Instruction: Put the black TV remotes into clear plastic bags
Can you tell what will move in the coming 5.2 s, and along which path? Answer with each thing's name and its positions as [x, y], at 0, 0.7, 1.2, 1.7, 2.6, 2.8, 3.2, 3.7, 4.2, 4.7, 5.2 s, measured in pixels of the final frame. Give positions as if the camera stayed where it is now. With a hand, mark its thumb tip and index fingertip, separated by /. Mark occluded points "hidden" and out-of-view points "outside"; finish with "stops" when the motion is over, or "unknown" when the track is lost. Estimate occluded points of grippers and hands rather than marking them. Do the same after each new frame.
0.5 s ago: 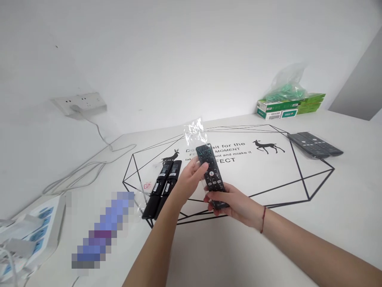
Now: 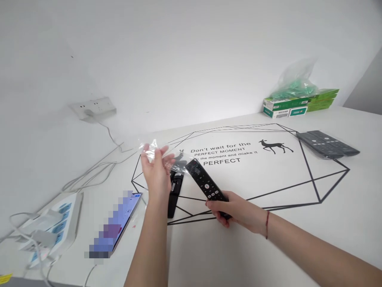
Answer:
black TV remote: [208, 187] [212, 188] [212, 187] [215, 184] [217, 176] [217, 171] [217, 169] [210, 164] [196, 175] [198, 177] [191, 172]
black battery cover: hidden hidden hidden hidden [227, 198] [225, 194] [224, 190] [219, 184] [219, 184] [218, 188] [217, 200]
clear plastic bag: [161, 155] [148, 193] [150, 192] [152, 189] stops
left hand: [159, 149]/[151, 145] [147, 177]/[148, 173] [151, 181]/[152, 176] [164, 162]/[165, 160] [214, 166]/[224, 169] [218, 169]/[225, 171] [217, 166]/[221, 171] [208, 161]/[210, 159] [193, 168]/[192, 163] [199, 178]/[193, 171] [194, 175]/[193, 171]
right hand: [207, 204]/[214, 210] [211, 200]/[212, 204] [211, 202]/[212, 207] [212, 197]/[210, 203] [221, 174]/[220, 188] [219, 175]/[217, 184] [218, 177]/[212, 185] [215, 179]/[212, 187] [217, 179]/[217, 191] [218, 191]/[227, 197] [219, 201]/[209, 194]

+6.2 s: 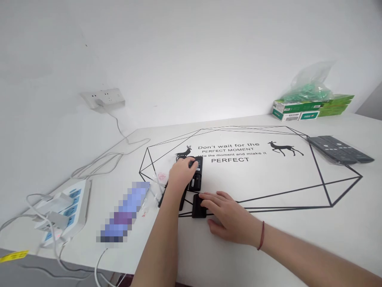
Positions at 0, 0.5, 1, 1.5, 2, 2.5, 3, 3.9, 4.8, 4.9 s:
black TV remote: [334, 151] [334, 151] [334, 151] [334, 142] [331, 148] [237, 156] [236, 161] [234, 156] [240, 180] [240, 180]
black battery cover: [199, 206] [193, 201] stops
clear plastic bag: hidden hidden hidden [333, 143] [329, 148] [234, 157] [234, 162] [225, 146] [155, 164] [152, 175]
left hand: [196, 163]/[195, 162] [201, 175]/[203, 169] [200, 174]/[201, 168] [210, 168]/[208, 164] [257, 174]/[259, 171] [230, 155]/[239, 156] [228, 158]/[241, 160] [223, 148]/[231, 148] [150, 136]/[149, 137] [157, 146]/[154, 146]
right hand: [212, 220]/[199, 209] [204, 223]/[195, 205] [208, 219]/[201, 197] [317, 153]/[323, 149] [319, 154]/[332, 151] [241, 172]/[243, 156] [244, 185]/[246, 183] [238, 182]/[231, 182] [234, 200]/[236, 200] [233, 200]/[235, 199]

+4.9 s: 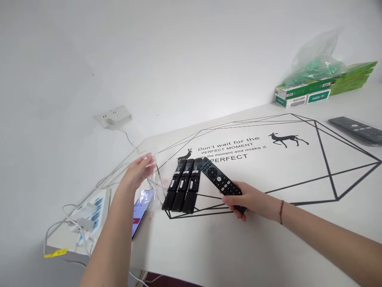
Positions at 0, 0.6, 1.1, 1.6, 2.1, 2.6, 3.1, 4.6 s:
black TV remote: [222, 183] [231, 182] [235, 180] [234, 168] [217, 174] [219, 174] [217, 172] [207, 172]
black battery cover: hidden hidden hidden hidden [239, 193] [238, 190] [235, 187] [229, 193]
clear plastic bag: [151, 183] [163, 185] stops
left hand: [154, 156]/[152, 156] [168, 175]/[171, 174] [179, 160]/[183, 157] [220, 159]/[240, 165] [213, 160]/[228, 156] [223, 163]/[236, 164] [223, 161]/[229, 162] [211, 172]/[209, 167]
right hand: [223, 202]/[227, 200] [223, 202]/[228, 201] [228, 176]/[228, 192] [238, 166]/[232, 184] [227, 177]/[227, 181] [228, 175]/[228, 184] [228, 175]/[226, 181] [228, 194]/[222, 184]

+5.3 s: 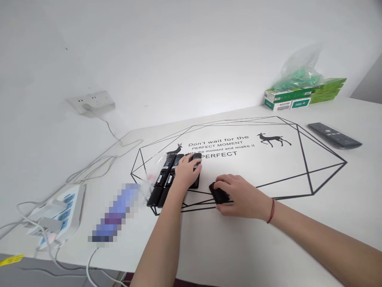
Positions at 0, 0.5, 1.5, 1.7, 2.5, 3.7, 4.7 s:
black TV remote: [334, 136] [334, 136] [334, 136] [334, 136] [302, 129] [217, 156] [221, 180]
black battery cover: [219, 193] [201, 206] [189, 198] stops
clear plastic bag: [334, 136] [334, 136] [334, 136] [334, 136] [302, 129] [214, 151] [147, 179]
left hand: [200, 165]/[201, 161] [199, 169]/[203, 165] [198, 169]/[203, 162] [201, 167]/[202, 162] [218, 167]/[219, 162] [212, 154]/[218, 150] [143, 156]/[139, 149]
right hand: [220, 205]/[215, 194] [212, 225]/[199, 211] [209, 216]/[201, 199] [240, 161]/[239, 157] [297, 138]/[305, 136] [230, 174]/[227, 175] [225, 198]/[229, 198]

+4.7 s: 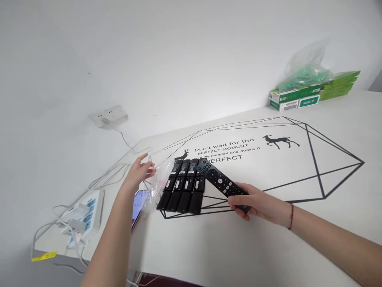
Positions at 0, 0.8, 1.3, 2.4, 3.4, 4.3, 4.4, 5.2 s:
black TV remote: [224, 183] [224, 185] [224, 184] [228, 163] [230, 164] [211, 158] [212, 165] [215, 169]
black battery cover: hidden hidden hidden [233, 183] [239, 184] [227, 181] [228, 176] [231, 174]
left hand: [153, 162]/[150, 155] [163, 171]/[163, 167] [167, 169]/[167, 165] [222, 159]/[233, 158] [226, 161]/[235, 160] [208, 154]/[214, 154] [209, 157]/[211, 153] [218, 173]/[218, 166]
right hand: [228, 201]/[233, 201] [228, 198]/[232, 200] [229, 192]/[232, 199] [234, 171]/[230, 181] [235, 174]/[236, 184] [232, 178]/[231, 180] [234, 176]/[233, 178] [236, 173]/[237, 177]

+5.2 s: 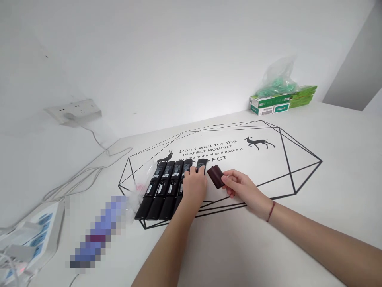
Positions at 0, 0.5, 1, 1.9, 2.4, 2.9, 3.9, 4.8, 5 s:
black TV remote: [201, 172] [199, 172] [199, 177] [197, 171] [198, 180] [198, 180] [198, 180] [205, 178] [207, 175]
black battery cover: [216, 176] [219, 189] [220, 195] [206, 202] [198, 206] [198, 206] [198, 206] [229, 204] [230, 200]
left hand: [203, 176]/[204, 169] [202, 173]/[201, 171] [191, 166]/[194, 165] [217, 173]/[221, 174] unknown
right hand: [221, 175]/[222, 179] [220, 189]/[219, 190] [221, 204]/[219, 202] [207, 226]/[198, 209] unknown

